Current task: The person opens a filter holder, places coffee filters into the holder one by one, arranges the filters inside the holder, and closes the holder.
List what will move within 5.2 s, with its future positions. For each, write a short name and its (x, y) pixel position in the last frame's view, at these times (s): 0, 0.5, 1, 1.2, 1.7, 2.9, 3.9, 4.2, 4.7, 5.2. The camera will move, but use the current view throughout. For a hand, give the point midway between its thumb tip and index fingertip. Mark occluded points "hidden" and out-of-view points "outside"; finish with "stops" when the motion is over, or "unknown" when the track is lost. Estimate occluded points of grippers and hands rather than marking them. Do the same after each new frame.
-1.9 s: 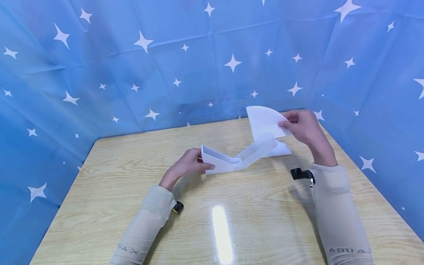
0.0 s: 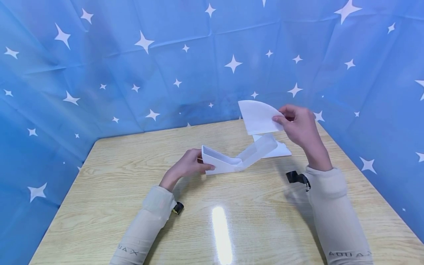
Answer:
white paper coffee filter: (258, 118) (254, 120) (251, 123) (250, 123) (247, 125) (238, 131) (228, 138) (225, 141) (221, 145) (219, 147)
right hand: (279, 116) (275, 119) (271, 121) (270, 122) (268, 123) (257, 127) (246, 135) (243, 137) (238, 141) (236, 146)

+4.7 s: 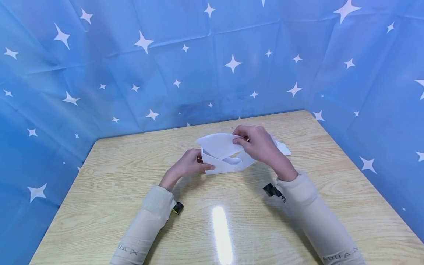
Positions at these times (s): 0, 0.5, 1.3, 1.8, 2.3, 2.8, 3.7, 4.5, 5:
white paper coffee filter: (221, 145) (219, 147) (218, 147) (218, 148) (218, 150) (218, 150) (217, 154) stops
right hand: (238, 141) (236, 145) (238, 151) (237, 151) (236, 152) (237, 153) (237, 156) (236, 158) (235, 159)

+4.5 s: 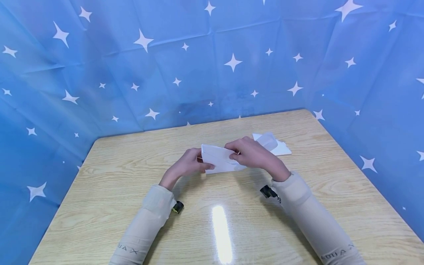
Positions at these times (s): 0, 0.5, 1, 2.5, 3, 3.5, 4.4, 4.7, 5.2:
right hand: (237, 157) (235, 158) (233, 158) (226, 159) stops

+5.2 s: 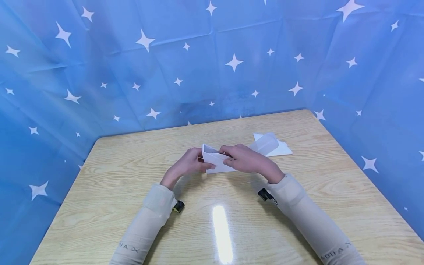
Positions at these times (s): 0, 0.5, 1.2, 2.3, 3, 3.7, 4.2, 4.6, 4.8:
right hand: (226, 160) (224, 159) (236, 142) (268, 122) (283, 135) (286, 141) (286, 144) stops

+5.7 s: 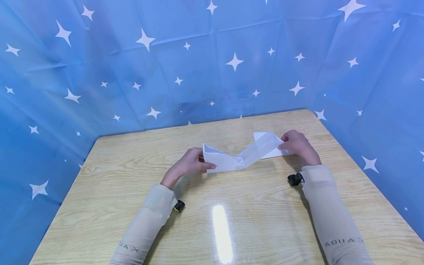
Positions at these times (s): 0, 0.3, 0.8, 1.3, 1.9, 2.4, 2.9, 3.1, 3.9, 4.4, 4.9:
white paper coffee filter: (272, 144) (272, 144) (272, 142) (272, 141) (271, 138) (269, 137) (268, 134) (268, 134) (267, 131) (267, 129) (267, 125)
right hand: (286, 146) (286, 145) (288, 143) (288, 142) (286, 139) (285, 135) (283, 129) (284, 130) (285, 128) (284, 127) (285, 124)

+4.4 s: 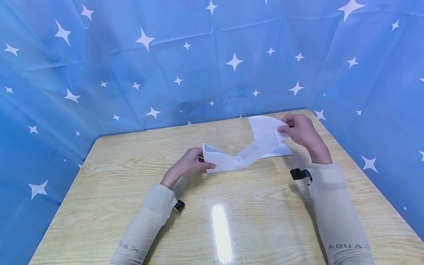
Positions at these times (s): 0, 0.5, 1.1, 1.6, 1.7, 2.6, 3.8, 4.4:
white paper coffee filter: (266, 129) (267, 125) (267, 121) (267, 117) (266, 117) (261, 119) (248, 126) (244, 129)
right hand: (284, 127) (284, 124) (286, 119) (287, 115) (286, 115) (281, 116) (267, 122) (263, 125)

